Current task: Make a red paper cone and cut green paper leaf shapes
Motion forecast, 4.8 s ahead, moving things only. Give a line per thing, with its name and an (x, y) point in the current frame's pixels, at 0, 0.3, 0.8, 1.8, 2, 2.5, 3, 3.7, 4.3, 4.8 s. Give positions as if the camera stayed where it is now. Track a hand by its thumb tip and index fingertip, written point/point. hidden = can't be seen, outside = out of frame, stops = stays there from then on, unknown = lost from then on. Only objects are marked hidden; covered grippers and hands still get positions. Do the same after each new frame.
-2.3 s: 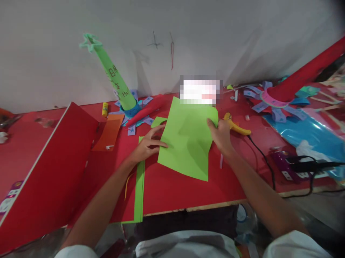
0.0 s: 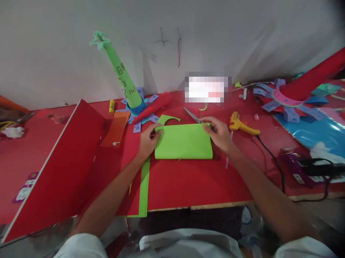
right hand: (201, 126)/(198, 123) (200, 127)/(199, 123) (205, 122)/(202, 122) (204, 122)/(203, 126) (214, 118)/(203, 122) (200, 127)/(200, 121) (201, 127)/(200, 120) stops

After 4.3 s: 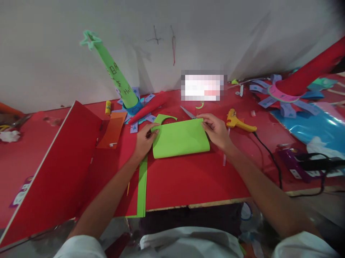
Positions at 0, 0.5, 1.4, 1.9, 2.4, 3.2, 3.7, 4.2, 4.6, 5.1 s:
left hand: (159, 129)/(159, 126) (159, 130)/(159, 126) (155, 128)/(155, 126) (157, 128)/(156, 124) (158, 128)/(151, 128) (156, 127)/(151, 130) (156, 128)/(151, 126) (156, 128)/(153, 124) stops
right hand: (200, 122)/(197, 119) (199, 123)/(197, 120) (199, 122)/(211, 132) (200, 122)/(212, 132) (203, 120)/(211, 130) (201, 122)/(201, 127) (201, 121)/(203, 128) stops

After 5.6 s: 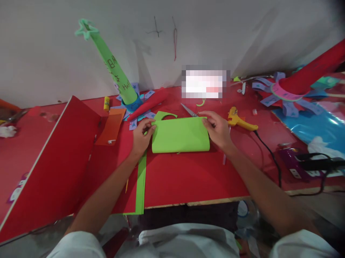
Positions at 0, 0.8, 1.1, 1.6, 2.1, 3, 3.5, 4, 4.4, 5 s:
right hand: (202, 119)/(198, 117) (203, 118)/(200, 118) (201, 119)/(200, 118) (203, 118)/(201, 118) (201, 119)/(200, 117) (202, 119)/(203, 121) (198, 124)/(197, 123) stops

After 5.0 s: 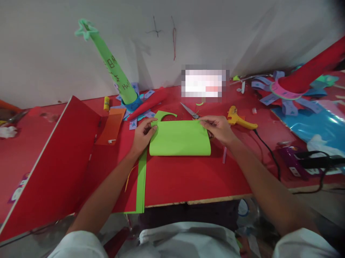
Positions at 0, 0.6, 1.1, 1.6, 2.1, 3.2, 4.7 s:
large green paper sheet: (180, 138) (179, 149) (181, 166) (183, 171) (181, 133) (181, 134) (180, 141)
left hand: (157, 126)/(157, 122) (161, 131)/(162, 127) (167, 139)/(168, 138) (170, 143)/(172, 141) (147, 119)/(159, 116) (174, 140)/(170, 130) (163, 131)/(162, 130)
right hand: (199, 123)/(196, 123) (195, 140)/(190, 139) (191, 151)/(186, 153) (181, 156)/(194, 157) (192, 125)/(202, 135) (191, 125)/(203, 135) (187, 130)/(200, 138)

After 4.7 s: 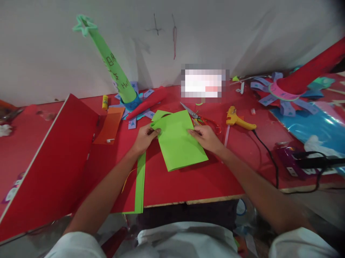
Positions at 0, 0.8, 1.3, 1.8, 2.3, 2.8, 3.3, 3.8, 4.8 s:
large green paper sheet: (179, 140) (180, 142) (180, 143) (180, 139) (179, 138) (182, 132) (183, 130) (180, 136) (186, 126)
left hand: (162, 130)/(161, 129) (159, 127)/(158, 125) (153, 122)/(155, 124) (164, 131)/(156, 141) (167, 136)/(160, 141) (169, 139)/(168, 140) (169, 140)/(168, 141) unknown
right hand: (187, 130)/(200, 138) (187, 132)/(200, 139) (187, 132)/(200, 139) (188, 129)/(202, 136) (189, 128)/(203, 137) (194, 125)/(205, 135) (197, 123)/(206, 134) (194, 128)/(203, 139) (201, 120)/(210, 133)

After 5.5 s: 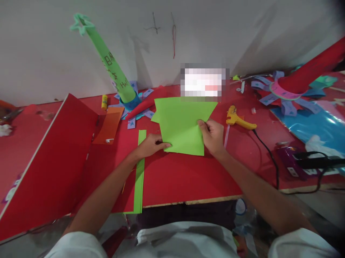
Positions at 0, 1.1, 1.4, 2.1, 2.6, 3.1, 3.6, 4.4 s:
large green paper sheet: (184, 125) (167, 106) (157, 101) (168, 116) (172, 116) (175, 108) (172, 116) (185, 120)
right hand: (199, 120)/(208, 133) (216, 112)/(197, 124) (182, 138)/(181, 141) (183, 137)/(183, 135) (182, 136)/(194, 146) (193, 123)/(206, 134) (188, 126)/(201, 135) (182, 133)/(186, 148)

